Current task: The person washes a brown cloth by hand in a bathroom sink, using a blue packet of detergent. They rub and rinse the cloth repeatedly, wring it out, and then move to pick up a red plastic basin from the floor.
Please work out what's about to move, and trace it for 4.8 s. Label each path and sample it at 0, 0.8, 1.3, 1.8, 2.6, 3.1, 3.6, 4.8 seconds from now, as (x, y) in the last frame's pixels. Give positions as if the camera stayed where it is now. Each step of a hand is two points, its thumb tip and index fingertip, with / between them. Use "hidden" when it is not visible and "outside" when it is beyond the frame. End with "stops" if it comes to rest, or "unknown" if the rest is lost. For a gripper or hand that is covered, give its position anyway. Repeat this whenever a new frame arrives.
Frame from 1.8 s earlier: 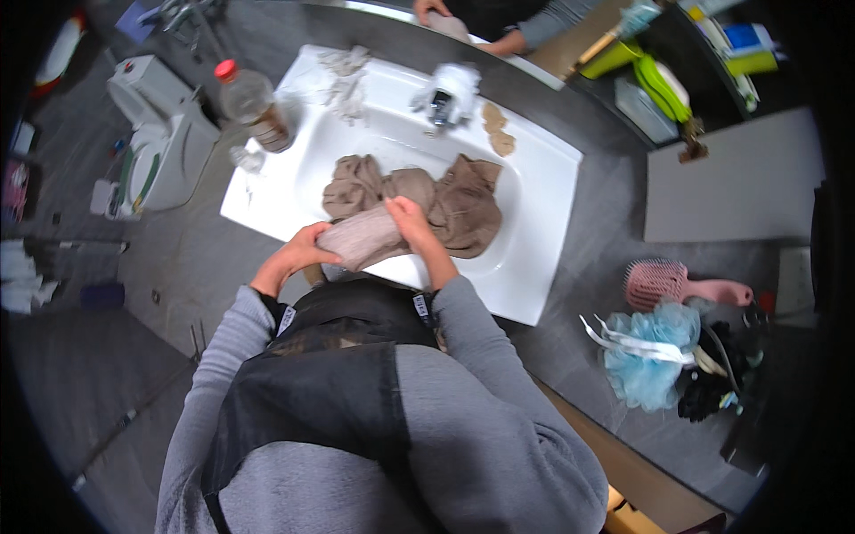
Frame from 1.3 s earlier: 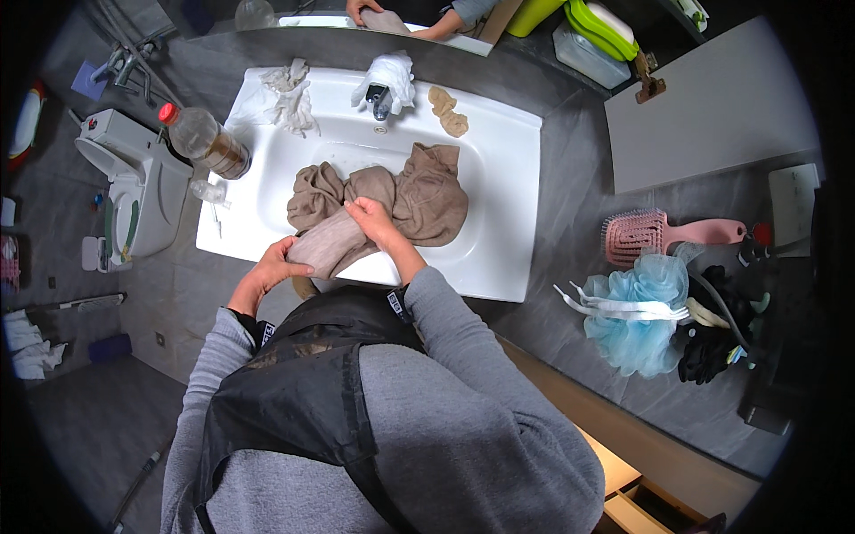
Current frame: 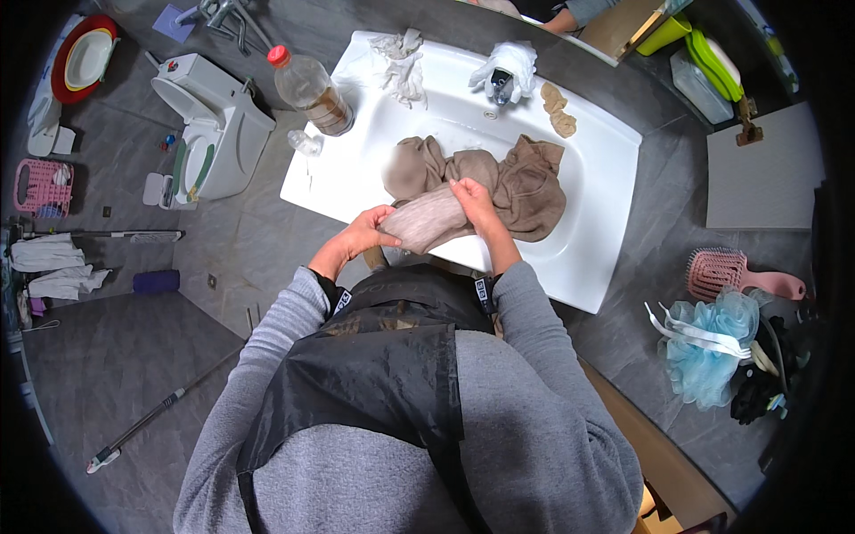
left hand: (400, 245)/(404, 219) (390, 229)/(392, 215) (376, 253)/(386, 245) (396, 243)/(400, 217) (361, 201)/(382, 211) (374, 213)/(383, 212) (384, 187)/(384, 200) (431, 191)/(432, 198)
right hand: (450, 182)/(454, 195) (444, 208)/(449, 206) (482, 241)/(472, 227) (478, 231)/(470, 220) (459, 214)/(466, 208) (464, 232)/(470, 223) (460, 225)/(464, 218) (513, 193)/(503, 194)

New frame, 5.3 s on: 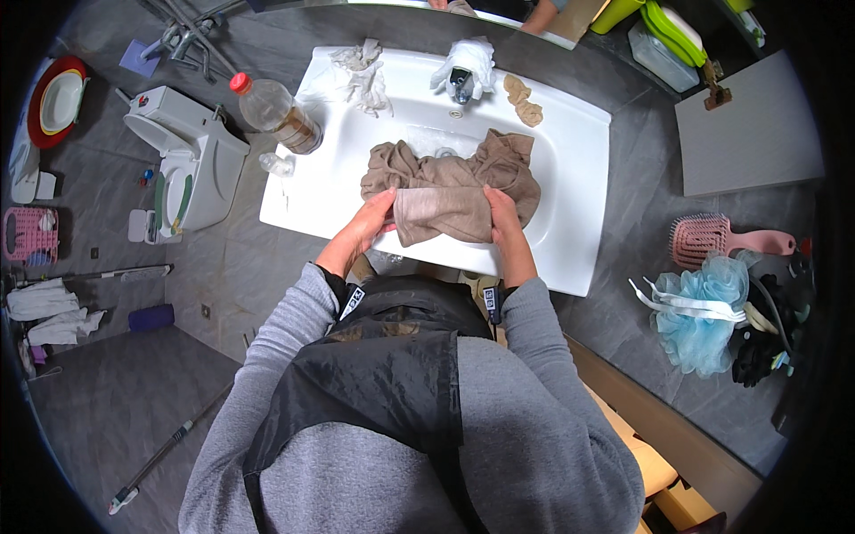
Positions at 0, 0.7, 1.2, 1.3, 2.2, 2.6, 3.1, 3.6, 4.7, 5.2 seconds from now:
brown cloth garment: (450, 187) (451, 189) (450, 187) (450, 188) (450, 188) (450, 187) (451, 189) (458, 186) hidden (16, 292)
left hand: (393, 187)/(408, 196) (399, 197)/(407, 200) (420, 213)/(417, 199) (422, 212)/(419, 200) (397, 190)/(406, 201) (397, 198)/(402, 203) (395, 200)/(401, 205) (359, 203)/(365, 199) (199, 351)/(205, 348) (116, 277)/(122, 273)

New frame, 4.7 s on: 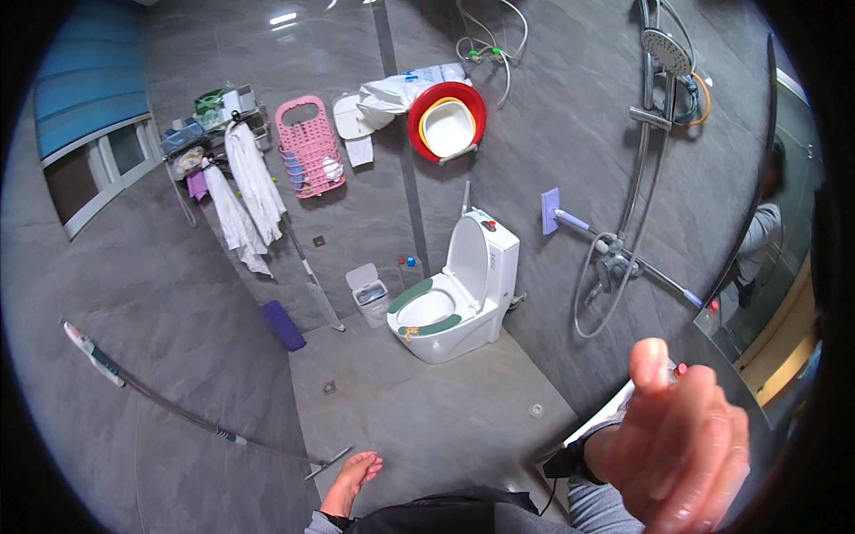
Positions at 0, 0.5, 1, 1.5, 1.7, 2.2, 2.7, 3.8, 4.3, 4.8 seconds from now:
large red plastic basin: (448, 121) (448, 121) (448, 121) (448, 121) (448, 121) (443, 118) (443, 110) (403, 94) (399, 89) (418, 104)
nested yellow and white basins: (448, 127) (448, 127) (448, 127) (448, 127) (448, 127) (444, 120) (470, 131) (445, 128) (444, 127) hidden
left hand: (373, 455)/(375, 455) (387, 326)/(389, 329) (389, 194)/(390, 192) (408, 158)/(399, 152) (413, 161)/(401, 154) (423, 153)/(419, 150) (417, 141)/(414, 140) (387, 127)/(379, 128) (385, 125)/(371, 126) (393, 150)/(385, 151)
right hand: outside (501, 217)/(497, 197) (473, 137)/(475, 130) (470, 128)/(473, 114) (464, 116)/(467, 98) (464, 106)/(461, 100) (507, 132)/(501, 123) (464, 117)/(462, 112) (463, 119)/(462, 112) (470, 133)/(474, 127)

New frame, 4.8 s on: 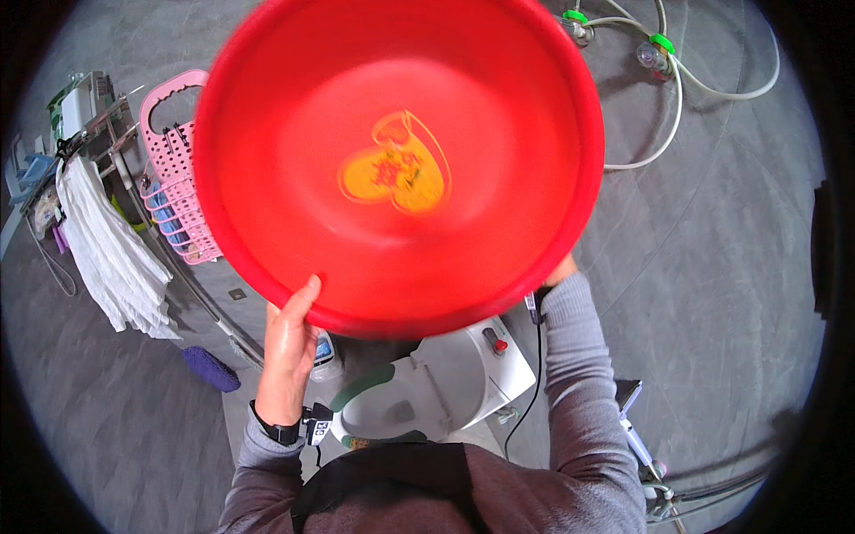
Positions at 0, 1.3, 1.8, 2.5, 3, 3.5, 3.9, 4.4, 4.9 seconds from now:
large red plastic basin: (398, 158) outside hidden hidden hidden hidden hidden hidden hidden
left hand: (311, 278)/(300, 255) outside unknown

